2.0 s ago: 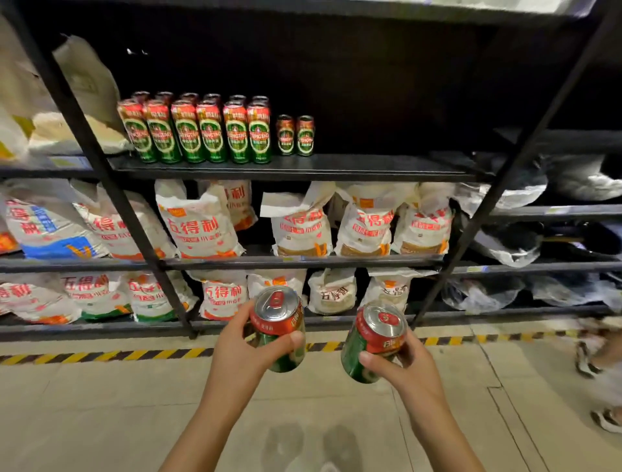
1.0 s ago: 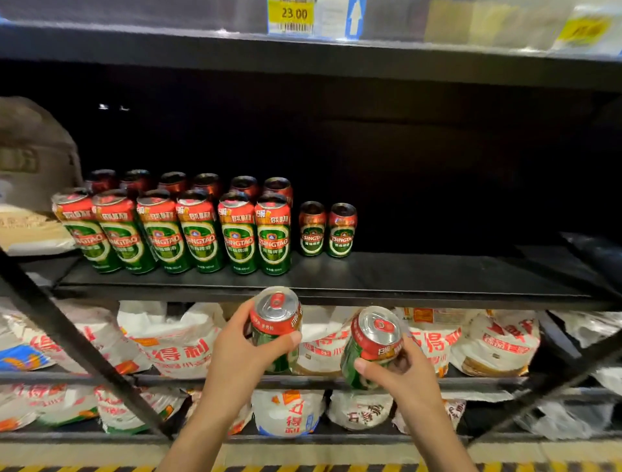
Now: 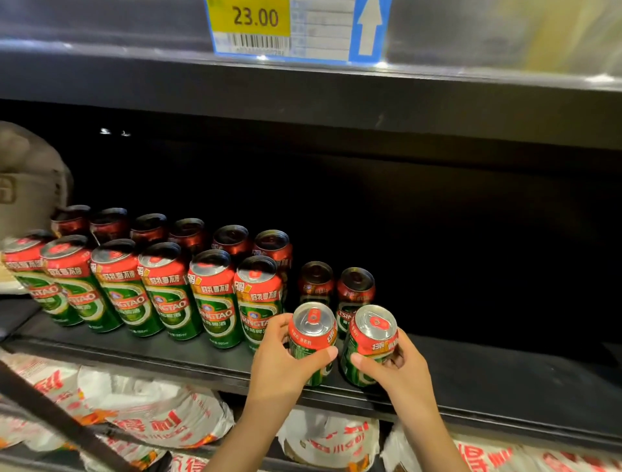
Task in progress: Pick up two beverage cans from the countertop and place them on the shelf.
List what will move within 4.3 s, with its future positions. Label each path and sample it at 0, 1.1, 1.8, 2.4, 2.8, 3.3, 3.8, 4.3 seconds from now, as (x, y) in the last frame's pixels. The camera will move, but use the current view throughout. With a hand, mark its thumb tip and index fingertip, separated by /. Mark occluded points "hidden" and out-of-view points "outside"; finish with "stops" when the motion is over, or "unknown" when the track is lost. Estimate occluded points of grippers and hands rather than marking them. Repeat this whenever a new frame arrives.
short red and green Tsingtao can: (313, 342) (311, 336) (310, 337) (310, 336) (310, 336) (310, 334) (308, 331) (306, 326)
short red and green Tsingtao can: (369, 345) (363, 338) (361, 339) (355, 340) (355, 339) (355, 337) (353, 336) (350, 331)
left hand: (341, 354)/(306, 317) (332, 367)/(291, 328) (317, 370)/(288, 330) (317, 370)/(290, 326) (325, 366)/(292, 334) (316, 370)/(291, 327) (316, 364)/(288, 333) (315, 356)/(285, 327)
right hand: (349, 363)/(367, 324) (340, 371)/(366, 326) (344, 371)/(370, 329) (336, 373)/(366, 328) (340, 373)/(360, 331) (339, 371)/(364, 330) (339, 369)/(362, 331) (336, 365)/(358, 328)

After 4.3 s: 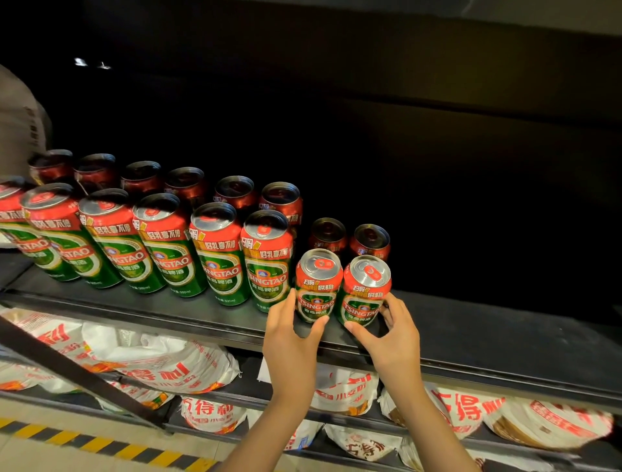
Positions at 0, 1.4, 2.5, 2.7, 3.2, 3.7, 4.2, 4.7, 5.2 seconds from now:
left hand: (325, 315)/(294, 286) (351, 445)/(362, 439) unknown
right hand: (346, 323)/(370, 287) outside unknown

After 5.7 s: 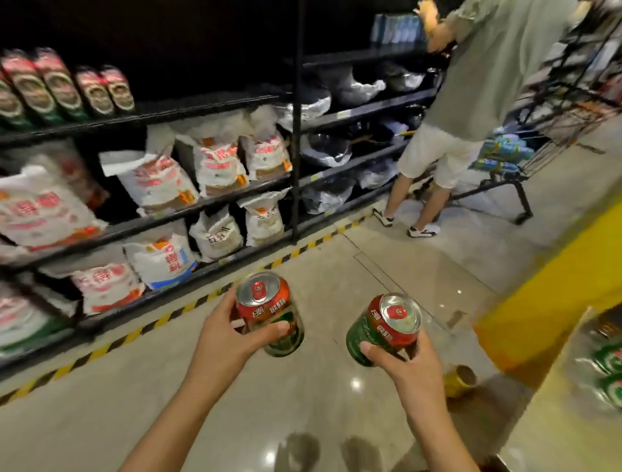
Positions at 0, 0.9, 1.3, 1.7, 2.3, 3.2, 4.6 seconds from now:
short red and green Tsingtao can: (269, 313) (175, 186) (143, 153) (146, 114) (155, 86) (154, 84) (153, 90)
short red and green Tsingtao can: (384, 330) (242, 172) (208, 135) (196, 109) (185, 77) (176, 75) (172, 81)
left hand: (289, 327)/(264, 287) (188, 181)/(164, 166) (156, 152)/(136, 138) (157, 113)/(141, 100) (164, 86)/(151, 75) (162, 81)/(152, 80) (163, 91)/(150, 94)
right hand: (357, 349)/(387, 311) (229, 184)/(242, 161) (200, 148)/(208, 129) (188, 118)/(197, 104) (179, 89)/(183, 77) (172, 87)/(175, 74) (167, 93)/(174, 83)

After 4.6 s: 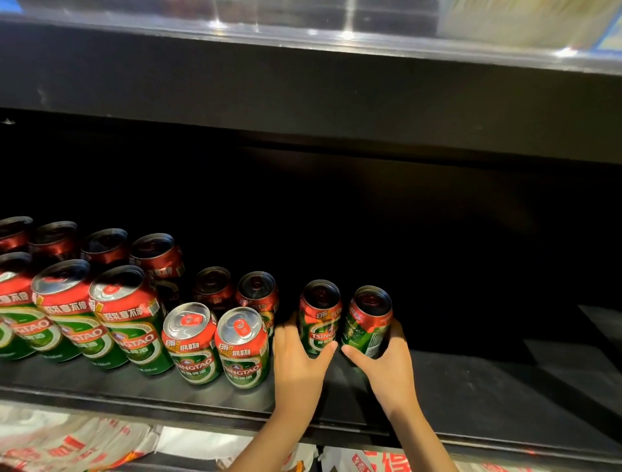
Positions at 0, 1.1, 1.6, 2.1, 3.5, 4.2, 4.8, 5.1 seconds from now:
short red and green Tsingtao can: (320, 317) (312, 316) (311, 316) (311, 315) (307, 314) stops
short red and green Tsingtao can: (366, 323) (363, 325) (361, 327) (361, 328) (352, 317) (345, 312) (342, 310) (348, 311)
left hand: (334, 340)/(307, 337) (319, 343)/(299, 327) (324, 341)/(299, 329) (322, 340)/(300, 327) (316, 342)/(284, 323) (310, 341)/(280, 324) (309, 349)/(282, 326) (321, 373)/(302, 346)
right hand: (340, 349)/(369, 319) (343, 353)/(366, 323) (339, 355)/(365, 321) (337, 356)/(364, 322) (329, 348)/(355, 318) (335, 349)/(354, 319) (334, 348)/(351, 326) (350, 362)/(368, 327)

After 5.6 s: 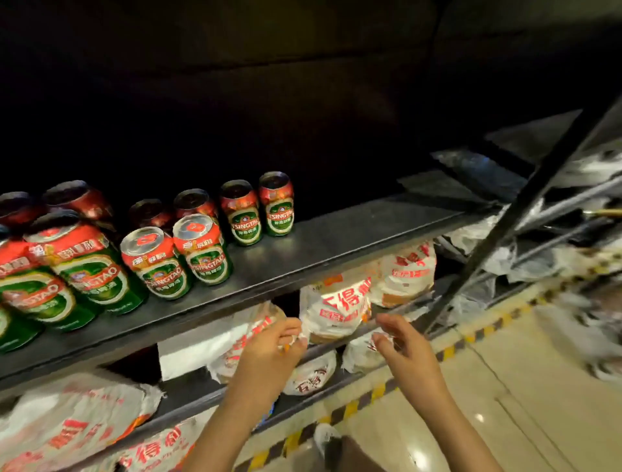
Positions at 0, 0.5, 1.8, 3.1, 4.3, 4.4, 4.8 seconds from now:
left hand: (304, 339)/(306, 326) outside unknown
right hand: (371, 333)/(369, 316) outside unknown

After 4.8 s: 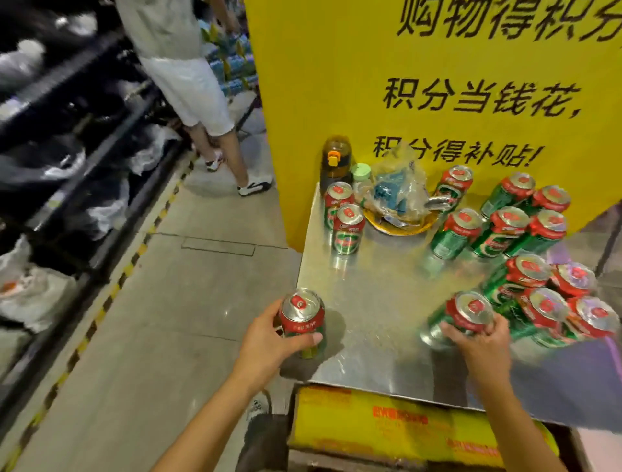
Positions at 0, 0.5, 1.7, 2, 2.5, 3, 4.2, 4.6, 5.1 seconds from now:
short red and green Tsingtao can: (302, 321) outside outside outside outside outside outside outside outside
short red and green Tsingtao can: (459, 320) (285, 357) outside outside outside outside outside outside outside
left hand: (320, 340)/(303, 301) (153, 455)/(109, 416) outside outside outside outside outside outside outside
right hand: (440, 329)/(469, 307) (275, 386)/(286, 332) outside outside outside outside outside outside outside

